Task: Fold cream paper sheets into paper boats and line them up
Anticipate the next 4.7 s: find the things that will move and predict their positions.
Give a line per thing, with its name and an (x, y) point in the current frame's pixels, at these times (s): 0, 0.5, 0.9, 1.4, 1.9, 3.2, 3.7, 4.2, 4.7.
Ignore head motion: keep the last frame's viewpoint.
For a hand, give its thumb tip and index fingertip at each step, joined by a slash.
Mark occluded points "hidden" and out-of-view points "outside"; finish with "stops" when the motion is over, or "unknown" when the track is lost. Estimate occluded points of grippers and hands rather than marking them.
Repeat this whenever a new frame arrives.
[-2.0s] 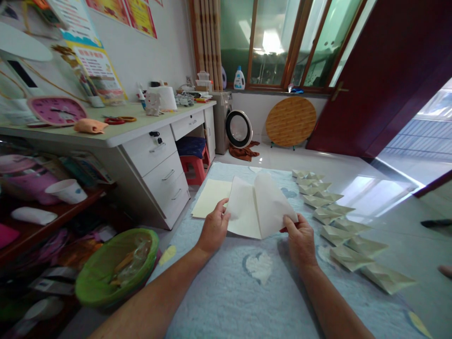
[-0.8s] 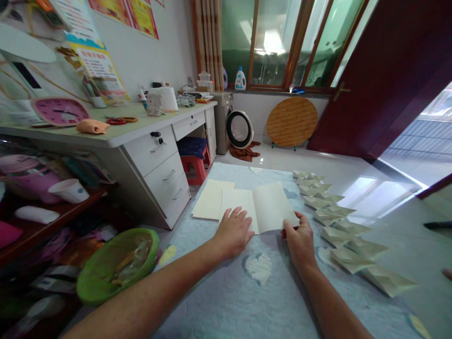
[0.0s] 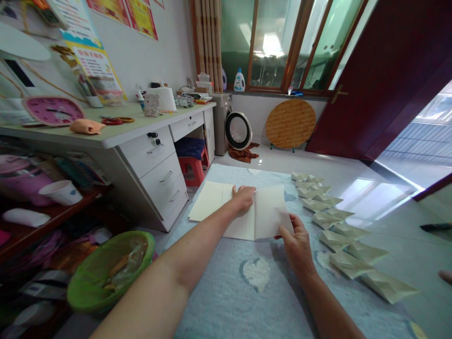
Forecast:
cream paper sheet: (269, 212) (271, 221) (272, 232) (272, 237) (272, 240) (273, 241) (275, 242) (274, 241) (283, 240)
left hand: (249, 197)/(257, 191) (254, 196)/(256, 198) (257, 199)/(262, 202) (252, 199)/(252, 203) (252, 202)/(252, 206) (252, 202)/(251, 209) (252, 203)/(253, 202) (247, 251)/(253, 233) (246, 253)/(254, 234)
right hand: (280, 226)/(280, 216) (290, 224)/(301, 204) (286, 214)/(293, 206) (286, 217)/(283, 219) (285, 221)/(283, 226) (285, 223)/(281, 221) (288, 223)/(282, 220) (281, 235)/(275, 224) (293, 233)/(287, 218)

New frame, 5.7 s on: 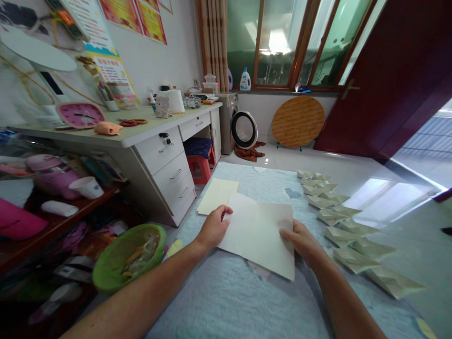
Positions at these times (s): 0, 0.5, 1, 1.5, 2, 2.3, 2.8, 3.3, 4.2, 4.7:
cream paper sheet: (272, 238) (271, 239) (271, 235) (273, 237) (271, 239) (267, 242) (267, 243) (266, 243) (269, 247) (269, 247)
cream paper sheet: (237, 215) (229, 204) (224, 202) stops
left hand: (226, 221)/(232, 214) (214, 198)/(221, 193) (236, 227)/(255, 212) (254, 235)/(262, 232) (252, 244)/(263, 242) (251, 254)/(259, 256) (254, 253)/(255, 261) (247, 250)/(246, 223) (249, 251)/(255, 244) (248, 251)/(254, 241)
right hand: (280, 233)/(275, 226) (280, 234)/(275, 227) (280, 228)/(277, 219) (280, 228)/(279, 214) (290, 286)/(275, 241) (290, 264)/(281, 267) (286, 252)/(284, 254) (283, 243)/(282, 235) (287, 250)/(285, 234) (287, 249)/(285, 236)

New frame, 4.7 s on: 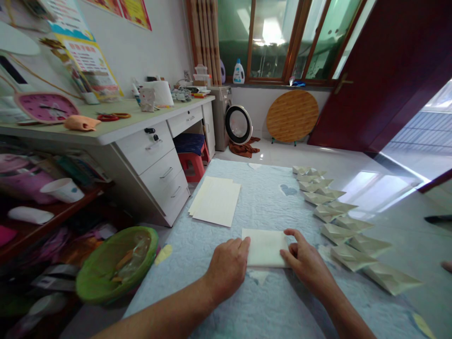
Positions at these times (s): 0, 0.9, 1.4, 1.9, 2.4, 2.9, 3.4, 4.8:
left hand: (243, 252)/(249, 241) (244, 250)/(249, 239) (244, 250)/(248, 240) (247, 249)/(251, 244) (254, 258)/(258, 256) (252, 268)/(258, 262) (240, 278)/(249, 272) (261, 265)/(261, 265)
right hand: (284, 249)/(282, 235) (284, 248)/(282, 237) (284, 248)/(283, 236) (284, 250)/(285, 238) (285, 251)/(282, 245) (271, 254)/(267, 255) (254, 259)/(263, 249) (285, 264)/(276, 269)

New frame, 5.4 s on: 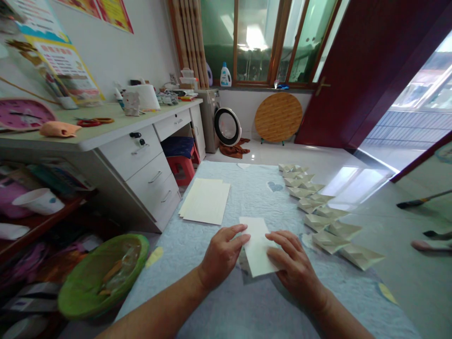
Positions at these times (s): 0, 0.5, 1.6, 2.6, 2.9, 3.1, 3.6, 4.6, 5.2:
cream paper sheet: (258, 246) (255, 247) (254, 241) (254, 241) (255, 241) (255, 241) (252, 240) stops
left hand: (244, 242)/(251, 238) (243, 259)/(246, 263) (239, 250)/(244, 247) (235, 258)/(245, 242) (248, 267)/(247, 244) (256, 282)/(248, 245) (258, 287)/(248, 245) (237, 263)/(240, 262) (237, 255)/(243, 250)
right hand: (278, 255)/(268, 255) (270, 261)/(263, 259) (266, 241)/(266, 234) (266, 240)/(266, 235) (266, 240)/(267, 234) (267, 241)/(267, 235) (261, 247)/(255, 247) (250, 261)/(243, 258) (255, 252)/(250, 257)

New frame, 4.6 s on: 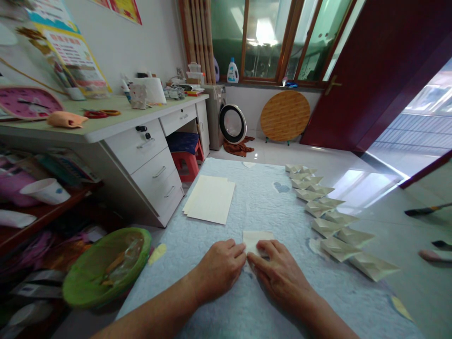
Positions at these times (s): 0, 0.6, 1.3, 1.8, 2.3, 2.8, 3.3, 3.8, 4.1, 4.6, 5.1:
left hand: (242, 265)/(244, 264) (242, 257)/(248, 252) (245, 250)/(246, 254) (248, 252)/(245, 257) (247, 251)/(245, 257) (247, 259)/(247, 261) (243, 266)/(247, 261) (241, 267)/(246, 263) (241, 267)/(245, 265) (249, 257)/(242, 239) (246, 258)/(251, 248)
right hand: (255, 264)/(248, 260) (260, 255)/(255, 259) (256, 253)/(256, 260) (255, 255)/(256, 261) (256, 255)/(255, 261) (255, 255)/(254, 261) (256, 269)/(247, 260) (264, 282)/(261, 257) (277, 280)/(275, 258) (272, 256)/(266, 236) (270, 252)/(267, 227)

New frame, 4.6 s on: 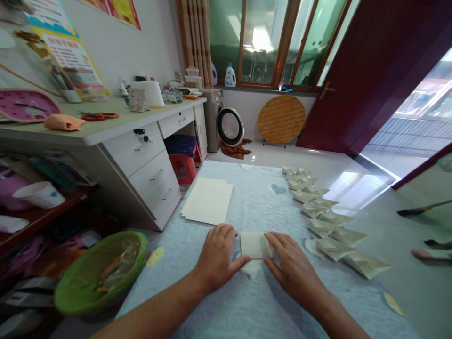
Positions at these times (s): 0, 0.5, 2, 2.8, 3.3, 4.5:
cream paper sheet: (255, 245) (260, 246) (255, 239) stops
left hand: (247, 258)/(240, 240) (244, 258)/(249, 249) (238, 249)/(248, 243) (243, 248)/(245, 250) (244, 245)/(244, 246) (247, 273)/(254, 263)
right hand: (270, 256)/(264, 237) (267, 252)/(265, 228) (254, 263)/(255, 265) (262, 249)/(263, 260) (263, 247)/(264, 258) (264, 246)/(266, 257)

